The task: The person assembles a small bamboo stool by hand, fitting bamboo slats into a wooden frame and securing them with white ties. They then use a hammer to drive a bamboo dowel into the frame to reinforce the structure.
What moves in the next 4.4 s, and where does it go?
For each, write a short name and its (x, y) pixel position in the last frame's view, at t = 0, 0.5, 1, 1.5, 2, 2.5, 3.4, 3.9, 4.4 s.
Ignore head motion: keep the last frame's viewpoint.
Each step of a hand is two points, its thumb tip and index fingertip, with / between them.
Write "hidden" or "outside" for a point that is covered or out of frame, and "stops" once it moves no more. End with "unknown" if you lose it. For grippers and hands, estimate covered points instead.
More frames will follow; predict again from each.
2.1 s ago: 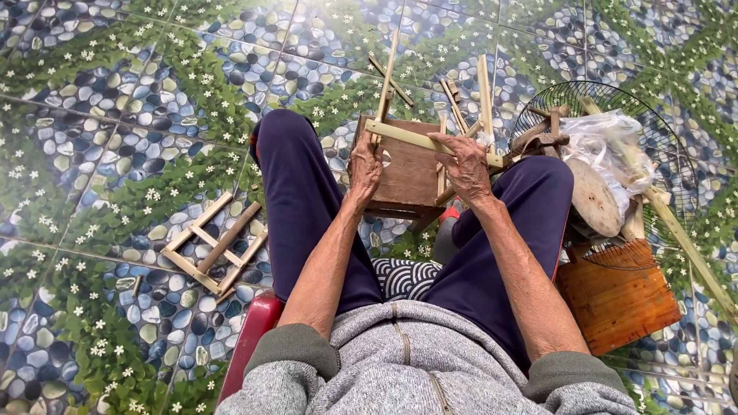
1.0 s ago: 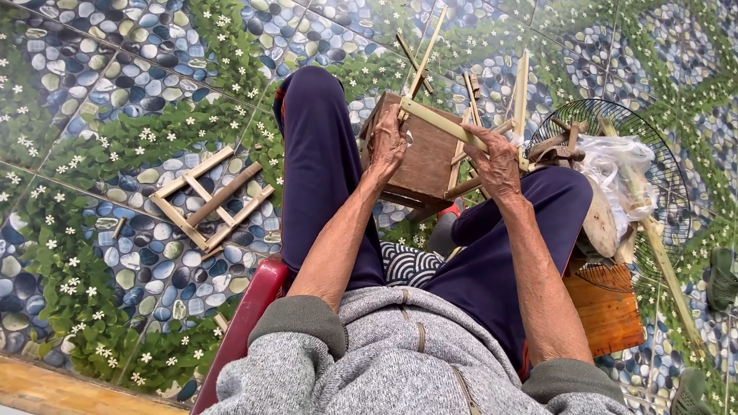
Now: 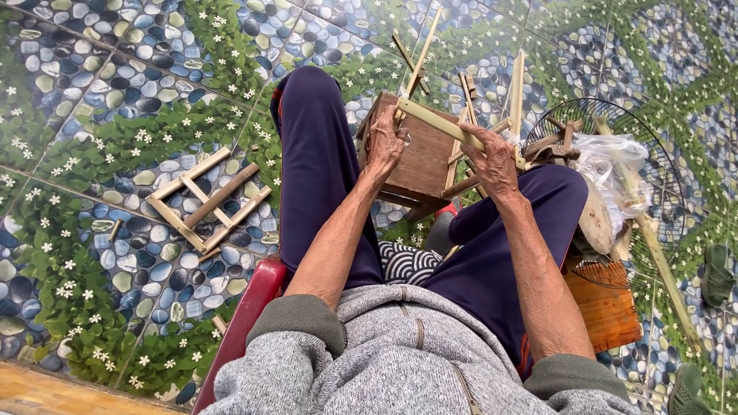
bamboo side frame with white ties: (417, 65) (426, 69) (435, 74) (434, 72) (432, 68) (431, 64) (428, 64) (438, 67) (444, 67)
bamboo side frame with white ties: (502, 120) (512, 122) (525, 114) (522, 112) (519, 110) (520, 110) (523, 103) (527, 106) (531, 112)
left hand: (406, 130)/(403, 111) (404, 135)/(404, 106) (407, 131)/(385, 111) (428, 137)/(429, 144) (413, 100)/(416, 108) (398, 97)/(398, 96) (451, 111)/(461, 116) stops
right hand: (459, 144)/(457, 124) (462, 144)/(462, 124) (465, 144)/(467, 124) (465, 143)/(467, 123) (465, 144)/(467, 123) (465, 142)/(467, 121) (465, 139)/(467, 115) (629, 159)/(623, 155) (559, 225)/(595, 202)

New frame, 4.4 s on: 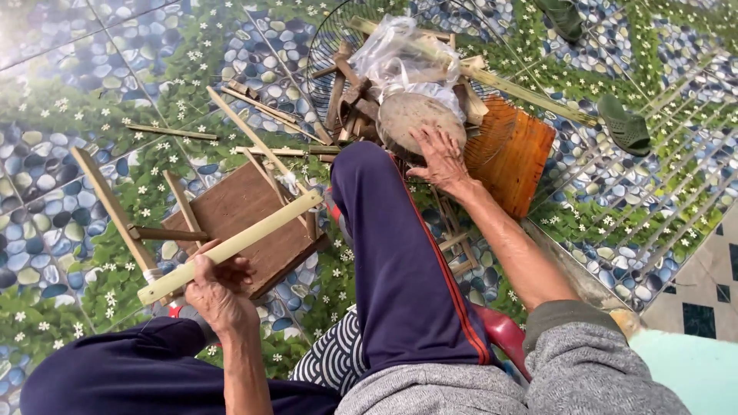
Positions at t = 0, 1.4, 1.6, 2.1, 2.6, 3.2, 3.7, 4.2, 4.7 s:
flat green bamboo slat: (233, 246) (237, 244) (237, 243) (237, 241) (228, 247) (213, 260) (220, 260) (235, 243) (229, 249)
bamboo side frame with white ties: (141, 219) (132, 225) (132, 225) (125, 233) (135, 237) (150, 261) (141, 272) (134, 256) (96, 257)
bamboo side frame with white ties: (265, 156) (262, 158) (262, 153) (245, 179) (246, 187) (238, 194) (226, 206) (247, 193) (246, 174)
claw hammer: (363, 106) (363, 106) (371, 111) (383, 95) (204, 286) (187, 298) (218, 279) (326, 221) (417, 123)
round wooden block: (420, 122) (459, 123) stops
left hand: (200, 257)/(214, 242) (202, 256)/(222, 245) (203, 255)/(217, 241) (198, 256)/(217, 239) (209, 250)/(236, 241) (209, 254)/(241, 253) (194, 264)/(221, 249) (205, 250)/(229, 239) (196, 259)/(216, 242)
right hand: (408, 174)/(409, 130) (382, 150)/(389, 111) (386, 143)/(392, 120) (378, 136)/(376, 109) (239, 295)/(228, 271) (225, 302)/(219, 280) (254, 283)/(246, 275) (334, 224)/(325, 213) (427, 150)/(426, 127)

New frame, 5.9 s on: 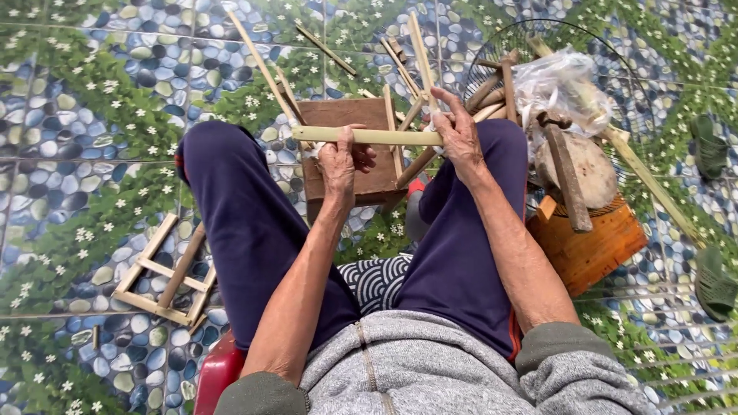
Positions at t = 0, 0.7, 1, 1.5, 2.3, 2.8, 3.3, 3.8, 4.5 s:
bamboo side frame with white ties: (274, 83) (272, 85) (276, 84) (307, 97) (309, 102) (307, 97) (295, 91) (293, 86) (287, 87)
left hand: (347, 128)/(364, 127) (271, 105)/(265, 99) (289, 102)/(279, 88) (306, 102)/(296, 82) (304, 106)/(302, 88) (292, 104)/(300, 101) (289, 117)/(287, 107) (316, 125)/(296, 110) (308, 123)/(297, 116)
right hand: (438, 115)/(434, 90) (436, 117)/(426, 95) (437, 116)/(427, 96) (435, 116)/(427, 95) (437, 116)/(429, 97) (437, 117)/(431, 96) (440, 117)/(435, 90) (437, 117)/(434, 88) (423, 89)/(420, 72)

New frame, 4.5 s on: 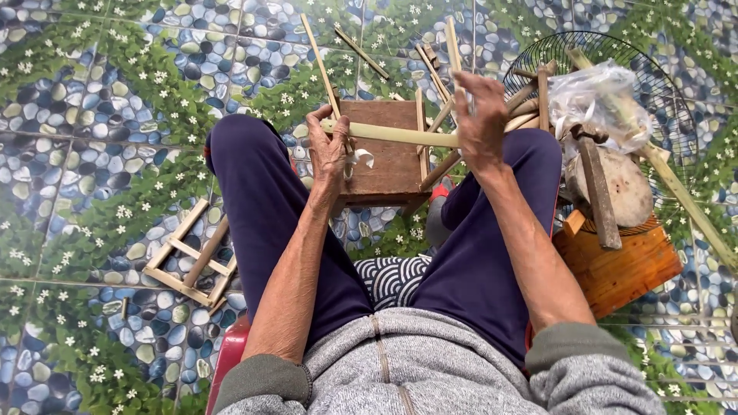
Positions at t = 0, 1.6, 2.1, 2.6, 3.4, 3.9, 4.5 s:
flat green bamboo slat: (392, 135) (369, 143) (351, 122) (363, 92) (358, 74) (354, 72) (347, 73)
bamboo side frame with white ties: (326, 81) (340, 58) (393, 39) (451, 18) (414, 84) stops
bamboo side frame with white ties: (447, 95) (421, 90) (419, 122) (408, 166) (405, 145) stops
left hand: (343, 116)/(333, 110) (389, 145)/(401, 144) (351, 127)/(373, 122) (356, 92)/(371, 99) (353, 73)/(365, 89) (350, 71)/(363, 85) (342, 71)/(357, 82)
right hand: (458, 89)/(457, 72) (329, 59)/(340, 53) unknown

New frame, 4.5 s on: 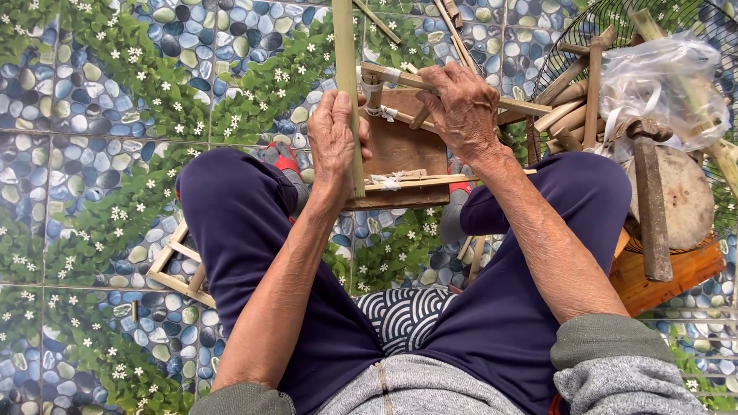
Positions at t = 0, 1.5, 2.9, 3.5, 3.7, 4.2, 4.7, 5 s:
flat green bamboo slat: (348, 92) (348, 95) (346, 105) (348, 108) (349, 110) (352, 112) (353, 114) (353, 119)
bamboo side frame with white ties: (436, 101) (424, 82) (425, 66) (426, 58) (422, 61) (423, 60) (428, 62) (425, 65)
left hand: (342, 92)/(361, 101) (350, 79)/(338, 59) (337, 37)/(333, 8) (340, 29)/(340, 3) (341, 31)/(340, 3) (347, 34)/(334, 3) (354, 38)/(340, 13) (354, 43)/(331, 15)
right hand: (416, 89)/(423, 78) (402, 71)/(401, 50) (408, 52)/(407, 27) (405, 44)/(405, 23) stops

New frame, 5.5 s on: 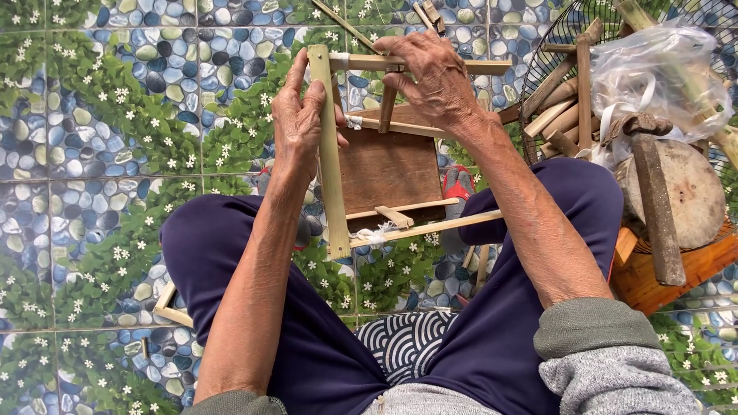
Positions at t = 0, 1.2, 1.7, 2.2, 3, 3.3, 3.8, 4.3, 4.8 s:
left hand: (318, 81)/(299, 49) (321, 80)/(326, 77) (320, 80)/(309, 47) (316, 79)/(303, 44) (319, 85)/(306, 56) (319, 86)/(307, 58) stops
right hand: (381, 78)/(378, 43) (388, 245)/(374, 237) (406, 66)/(419, 13) (413, 61)/(409, 58) (416, 67)/(411, 64) (415, 65)/(417, 70) (414, 69)/(414, 67) stops

